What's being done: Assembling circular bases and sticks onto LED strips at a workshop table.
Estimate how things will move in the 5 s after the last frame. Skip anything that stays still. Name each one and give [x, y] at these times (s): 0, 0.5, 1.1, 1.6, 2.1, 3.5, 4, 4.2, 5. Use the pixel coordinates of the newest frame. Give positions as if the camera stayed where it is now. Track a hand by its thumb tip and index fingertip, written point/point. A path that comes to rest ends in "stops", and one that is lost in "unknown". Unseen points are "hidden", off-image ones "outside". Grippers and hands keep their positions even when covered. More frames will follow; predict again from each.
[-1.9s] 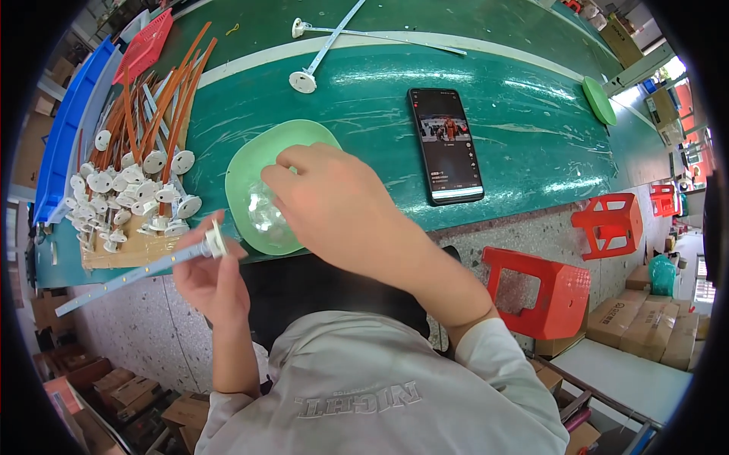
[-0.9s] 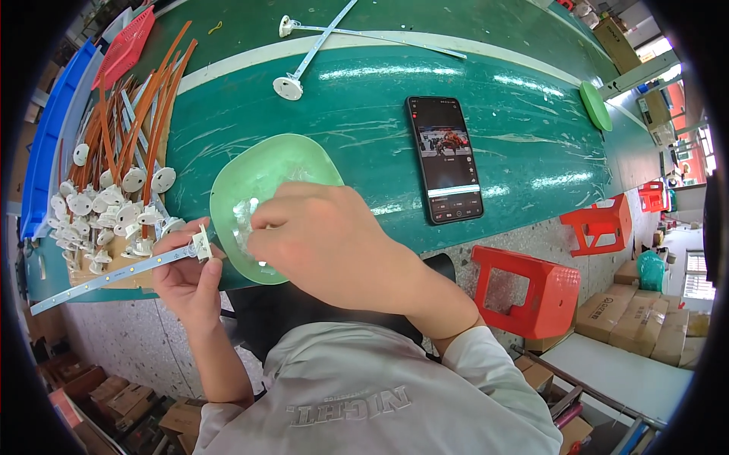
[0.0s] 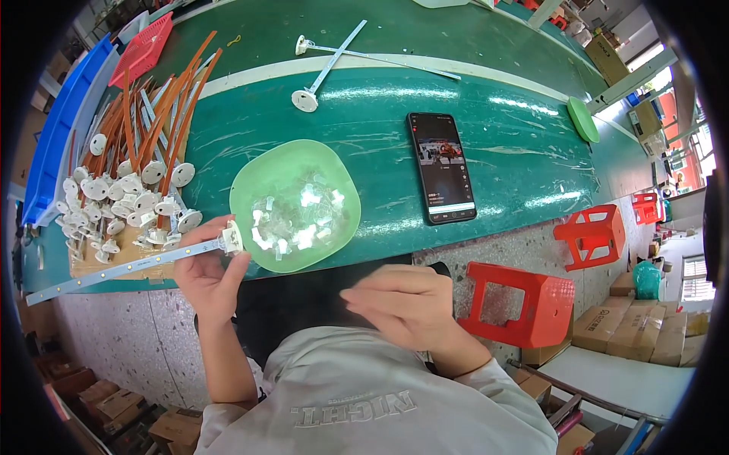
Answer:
LED strip with round white base: [139, 265] [136, 260] [186, 372] [181, 376] [182, 389] [238, 345] [230, 344] [226, 347] [216, 345]
left hand: [248, 256]/[219, 227] [243, 252]/[216, 225] [347, 424]/[311, 380] [343, 439]/[307, 396] [340, 445]/[310, 409] [328, 372]/[291, 307] [321, 373]/[292, 310] [322, 368]/[299, 315] [309, 397]/[302, 347]
right hand: [356, 303]/[353, 293] [377, 305]/[371, 298] [320, 334]/[324, 323] [316, 343]/[332, 332] [312, 346]/[312, 332] [348, 331]/[346, 334] [340, 330]/[335, 331] [336, 340]/[327, 338] [323, 373]/[310, 366]

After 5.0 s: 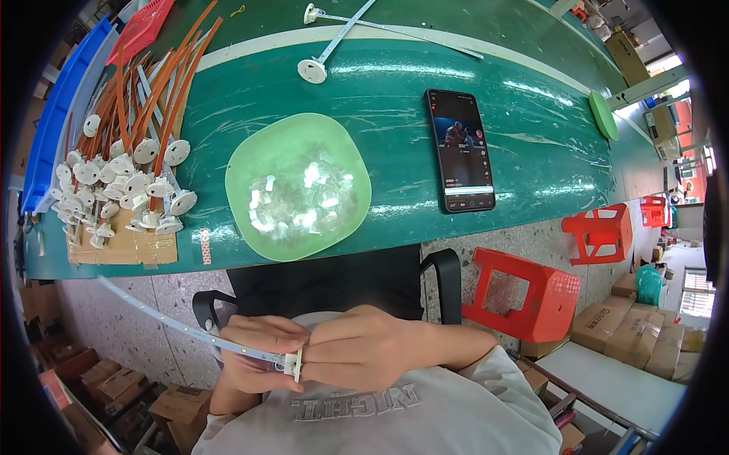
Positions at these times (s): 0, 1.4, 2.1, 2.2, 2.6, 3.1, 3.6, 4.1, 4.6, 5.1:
LED strip with round white base: [211, 339] [172, 224] hidden hidden hidden hidden hidden hidden hidden hidden
LED strip with round white base: [341, 34] [341, 34] [341, 34] [341, 34] [341, 34] [342, 29] [343, 159] [335, 215] [283, 204] [220, 203]
left hand: [307, 392]/[301, 342] [217, 258]/[167, 185] [156, 165]/[145, 144] [160, 157]/[151, 133] [194, 106]/[184, 83] [329, 77]/[297, 61] [330, 262]/[303, 238] [321, 354]/[324, 304] [328, 358]/[338, 298] [304, 357]/[300, 286]
right hand: [323, 369]/[310, 363] [398, 220]/[396, 223] [381, 206]/[382, 204] [381, 208]/[382, 206] [376, 205]/[378, 205] [385, 211]/[386, 212] [336, 286]/[350, 268] [340, 342]/[343, 346] [345, 335]/[340, 344] [330, 343]/[317, 338]

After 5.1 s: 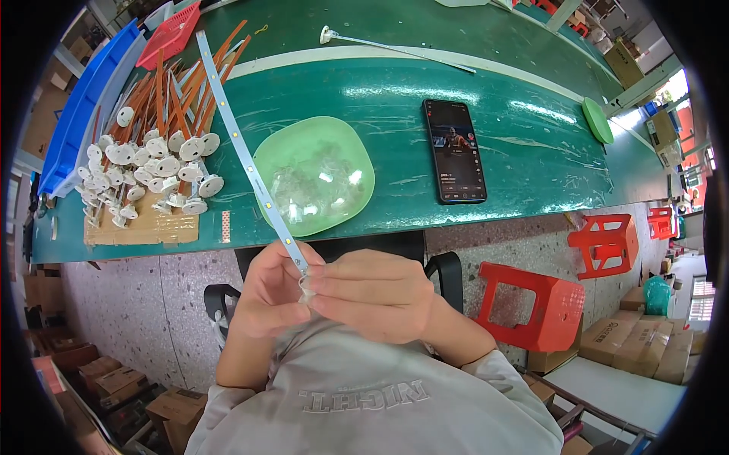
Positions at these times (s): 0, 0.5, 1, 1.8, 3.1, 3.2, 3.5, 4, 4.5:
LED strip with round white base: [252, 173] [163, 143] [178, 139] [176, 143] [161, 283] [179, 303] [157, 349] [160, 340] [161, 338]
left hand: [308, 321]/[311, 255] [218, 249]/[221, 184] [222, 239]/[225, 183] [229, 238]/[228, 183] [273, 361]/[230, 296] [290, 402]/[256, 336] [302, 433]/[261, 392] [288, 424]/[242, 365] [278, 433]/[243, 374]
right hand: [333, 305]/[322, 295] [314, 198]/[304, 182] [320, 208]/[314, 204] [312, 202]/[306, 194] [343, 305]/[348, 298] [324, 312]/[328, 303] [305, 319]/[309, 311] [292, 325]/[293, 315] [297, 321]/[299, 310]

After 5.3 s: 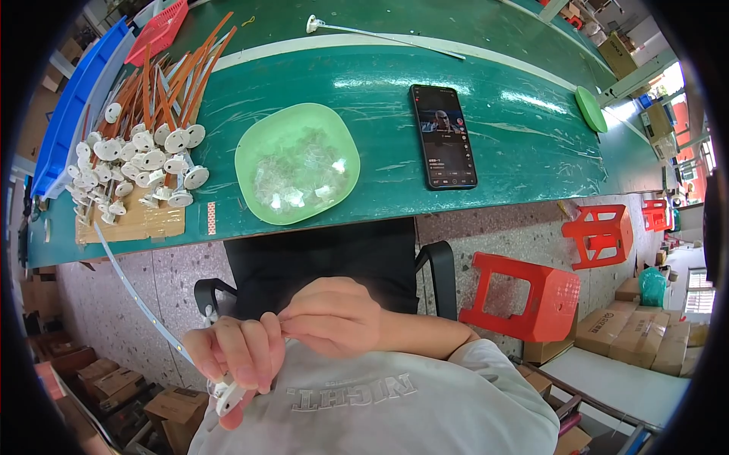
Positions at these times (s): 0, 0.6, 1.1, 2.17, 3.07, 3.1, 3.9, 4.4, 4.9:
LED strip with round white base: [153, 318] [159, 330] [226, 309] [233, 305] [214, 308] [212, 309] [209, 324] [157, 255] hidden
left hand: [236, 431]/[211, 371] [264, 432]/[218, 369] [322, 332]/[292, 274] [326, 339]/[297, 281] [324, 358]/[311, 302] [323, 358]/[311, 302] [328, 343]/[307, 295] [281, 286]/[238, 218] [132, 147]/[122, 136]
right hand: [286, 327]/[289, 320] [304, 321]/[304, 316] [345, 292]/[347, 291] [335, 305]/[329, 298] [328, 329]/[328, 321] [328, 327]/[328, 319] [330, 321]/[329, 314] [328, 269]/[332, 261] [368, 181]/[389, 198]

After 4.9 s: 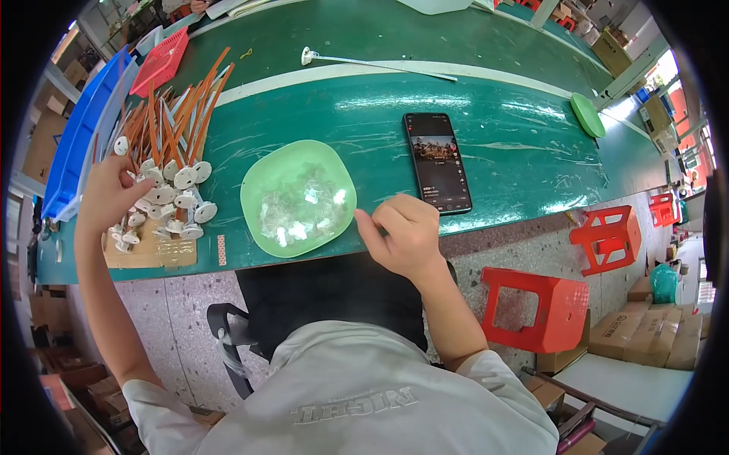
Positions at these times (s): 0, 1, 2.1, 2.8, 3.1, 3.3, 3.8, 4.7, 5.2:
LED strip with round white base: [380, 66] [380, 66] [359, 106] [219, 235] [226, 253] [223, 253] [205, 260] [141, 222] [146, 220]
left hand: [144, 181]/[134, 169] [274, 67]/[290, 48] [329, 232]/[334, 209] [330, 364]/[339, 326] [323, 377]/[332, 339] [317, 379]/[327, 345] [302, 391]/[308, 361] [231, 222]/[223, 194] [236, 232]/[221, 201]
right hand: [367, 212]/[386, 227] [363, 222]/[384, 237] [374, 262]/[392, 251] [339, 346]/[324, 351] [332, 356]/[316, 364] [329, 362]/[313, 366] [313, 366]/[304, 363] [363, 259]/[351, 251] [298, 236]/[305, 215]

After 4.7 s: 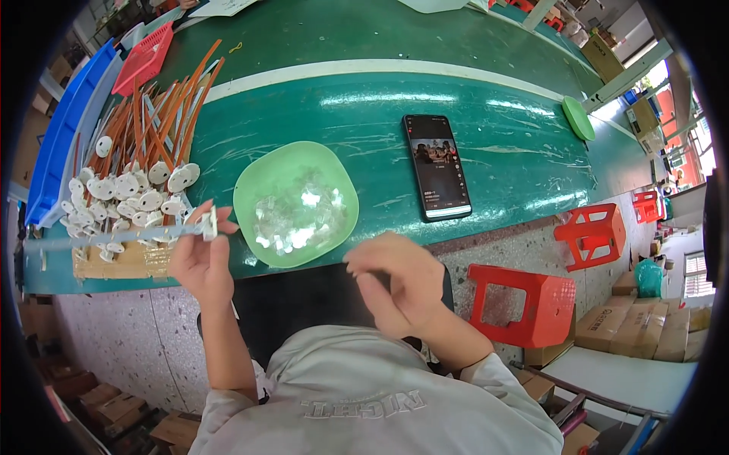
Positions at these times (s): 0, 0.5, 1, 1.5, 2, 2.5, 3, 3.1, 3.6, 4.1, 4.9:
LED strip with round white base: [128, 235] [134, 233] [139, 241] [137, 248] [134, 250] [137, 248] [168, 307] [176, 325] [173, 340] [208, 356] [215, 392]
left hand: [225, 230]/[214, 199] [231, 240]/[212, 206] [243, 243]/[220, 205] [247, 245]/[221, 205] [251, 244]/[225, 204] [252, 242]/[227, 204] [282, 318]/[252, 258] [299, 330]/[268, 274] [302, 339]/[276, 296] [344, 386]/[316, 311] [352, 444]/[328, 384]
right hand: [370, 269]/[360, 262] [296, 243]/[303, 221] [303, 226]/[293, 219] [307, 229]/[299, 219] [301, 230]/[297, 222] [372, 266]/[374, 262] [382, 312]/[382, 306] [374, 297]/[372, 289] [314, 225]/[318, 216] [339, 323]/[335, 315] [331, 334]/[331, 328]

